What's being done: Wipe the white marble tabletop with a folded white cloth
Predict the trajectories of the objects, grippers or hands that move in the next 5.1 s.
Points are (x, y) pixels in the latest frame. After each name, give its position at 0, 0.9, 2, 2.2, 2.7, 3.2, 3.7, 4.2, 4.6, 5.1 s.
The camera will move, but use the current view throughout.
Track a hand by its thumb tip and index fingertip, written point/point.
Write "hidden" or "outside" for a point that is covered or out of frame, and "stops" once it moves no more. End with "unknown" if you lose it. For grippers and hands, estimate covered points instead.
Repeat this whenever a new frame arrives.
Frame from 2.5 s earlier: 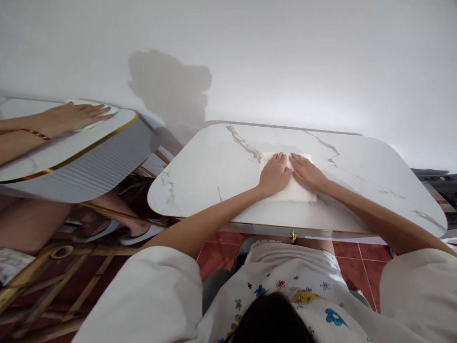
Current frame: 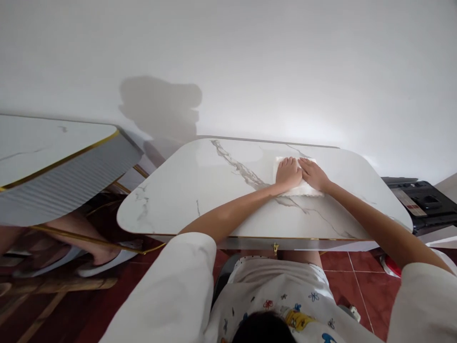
folded white cloth: (299, 176) (290, 152) (333, 208) (324, 188) (309, 154) (306, 153) (310, 200) (349, 209) (327, 163) (319, 155)
left hand: (297, 167)/(297, 161) (289, 144)/(291, 145) (330, 199)/(327, 183) (322, 176)/(322, 170) (307, 146)/(308, 147) (307, 147)/(308, 146) (310, 192)/(310, 178) (350, 198)/(344, 182) (329, 156)/(326, 149) (320, 145)/(318, 148)
right hand: (300, 171)/(297, 160) (292, 145)/(290, 143) (334, 198)/(327, 183) (325, 178)/(320, 168) (310, 148)/(307, 145) (310, 148)/(307, 144) (314, 194)/(311, 178) (350, 198)/(343, 182) (330, 157)/(327, 151) (322, 146)/(317, 146)

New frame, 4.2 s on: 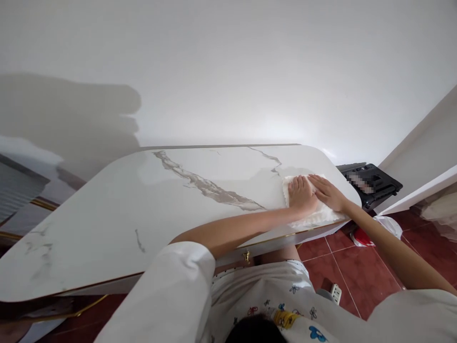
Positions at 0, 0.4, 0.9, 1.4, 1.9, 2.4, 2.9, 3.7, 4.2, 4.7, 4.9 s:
folded white cloth: (312, 201) (290, 160) (282, 153) (288, 171) (320, 212) (306, 169) (292, 152) (302, 172) (328, 209) (323, 170) (315, 161)
left hand: (310, 191)/(305, 177) (290, 154)/(287, 148) (281, 144)/(280, 148) (287, 163)/(285, 155) (320, 205)/(312, 187) (306, 160)/(303, 154) (292, 144)/(291, 147) (302, 165)/(298, 155) (330, 198)/(321, 183) (330, 159)/(319, 155) (321, 150)/(312, 148)
right hand: (311, 190)/(304, 177) (292, 155)/(289, 149) (283, 145)/(280, 146) (290, 164)/(286, 157) (321, 202)/(313, 186) (308, 161)/(303, 155) (294, 145)/(291, 147) (303, 165)/(298, 157) (330, 198)/(321, 182) (324, 165)/(315, 156) (316, 155)/(308, 148)

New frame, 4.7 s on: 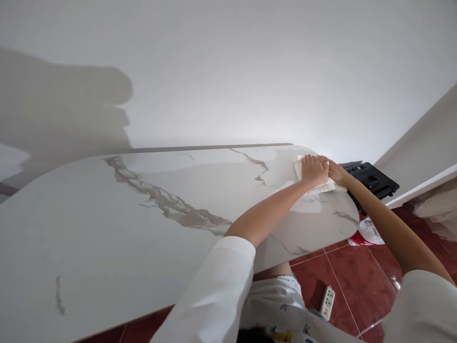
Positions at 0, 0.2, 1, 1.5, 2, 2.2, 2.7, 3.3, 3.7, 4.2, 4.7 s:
folded white cloth: (319, 174) (310, 163) (302, 156) (326, 182) (309, 217) (258, 226) outside (59, 195) (95, 170) (77, 183) outside
left hand: (327, 162)/(315, 156) (317, 151)/(307, 148) (308, 146)/(301, 144) (335, 172)/(323, 164) (318, 209)/(307, 190) (264, 219)/(261, 195) outside (48, 176)/(74, 161) (92, 153)/(108, 160) (75, 166)/(96, 157) outside/(7, 220)
right hand: (320, 168)/(311, 158) (311, 157)/(303, 148) (304, 151)/(300, 143) (328, 178)/(320, 165) (310, 212)/(302, 191) (257, 222)/(256, 196) outside (55, 183)/(82, 164) (91, 155)/(111, 154) (72, 173)/(92, 156) outside

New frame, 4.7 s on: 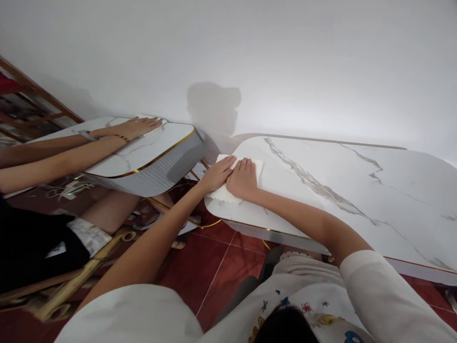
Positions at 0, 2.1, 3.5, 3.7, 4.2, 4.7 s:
folded white cloth: (232, 179) (271, 149) (288, 159) (287, 149) (286, 145) (281, 157)
right hand: (231, 173)/(241, 159) (272, 144)/(275, 136) (288, 153)/(289, 144) (289, 144)/(289, 137) (289, 135)/(291, 138) (282, 152)/(285, 143)

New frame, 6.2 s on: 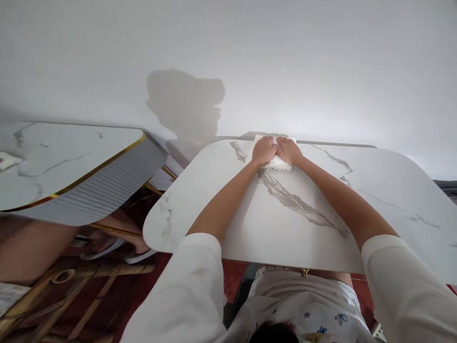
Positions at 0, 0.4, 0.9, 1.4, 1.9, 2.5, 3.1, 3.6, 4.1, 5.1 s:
folded white cloth: (276, 152) (274, 148) (272, 157) (261, 215) (291, 201) (286, 151) (285, 150) (281, 191) (295, 232) (300, 151)
left hand: (273, 145)/(276, 145) (273, 136)/(274, 144) (271, 149)/(274, 145) (261, 202)/(261, 185) (288, 191)/(289, 179) (283, 142)/(287, 144) (284, 141)/(286, 143) (280, 180)/(281, 170) (292, 219)/(292, 198) (298, 141)/(299, 146)
right hand: (276, 148)/(276, 140) (275, 139)/(277, 143) (273, 152)/(275, 143) (263, 211)/(265, 188) (293, 195)/(291, 178) (288, 143)/(287, 141) (288, 143)/(287, 140) (284, 185)/(284, 170) (298, 223)/(295, 200) (302, 142)/(301, 146)

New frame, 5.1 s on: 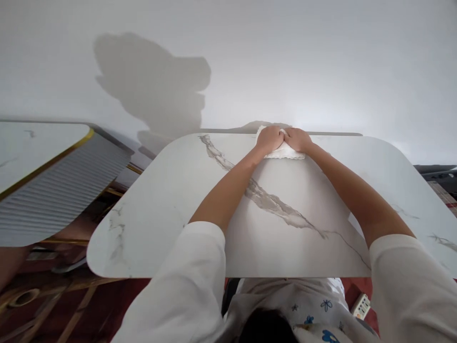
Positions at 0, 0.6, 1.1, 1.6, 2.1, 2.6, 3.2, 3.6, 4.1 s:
folded white cloth: (282, 143) (282, 146) (281, 211) (325, 231) (309, 165) (300, 143) (301, 149) (300, 194) (349, 238)
left hand: (279, 132)/(281, 137) (280, 138)/(281, 132) (281, 200)/(279, 179) (325, 217)/(318, 193) (308, 156)/(305, 146) (301, 129)/(300, 137) (300, 140)/(301, 134) (301, 187)/(299, 169) (350, 225)/(340, 197)
right hand: (283, 133)/(283, 137) (285, 141)/(283, 133) (285, 204)/(283, 183) (329, 222)/(320, 196) (310, 159)/(306, 147) (302, 130)/(303, 137) (304, 142)/(301, 133) (305, 188)/(302, 170) (352, 227)/(342, 199)

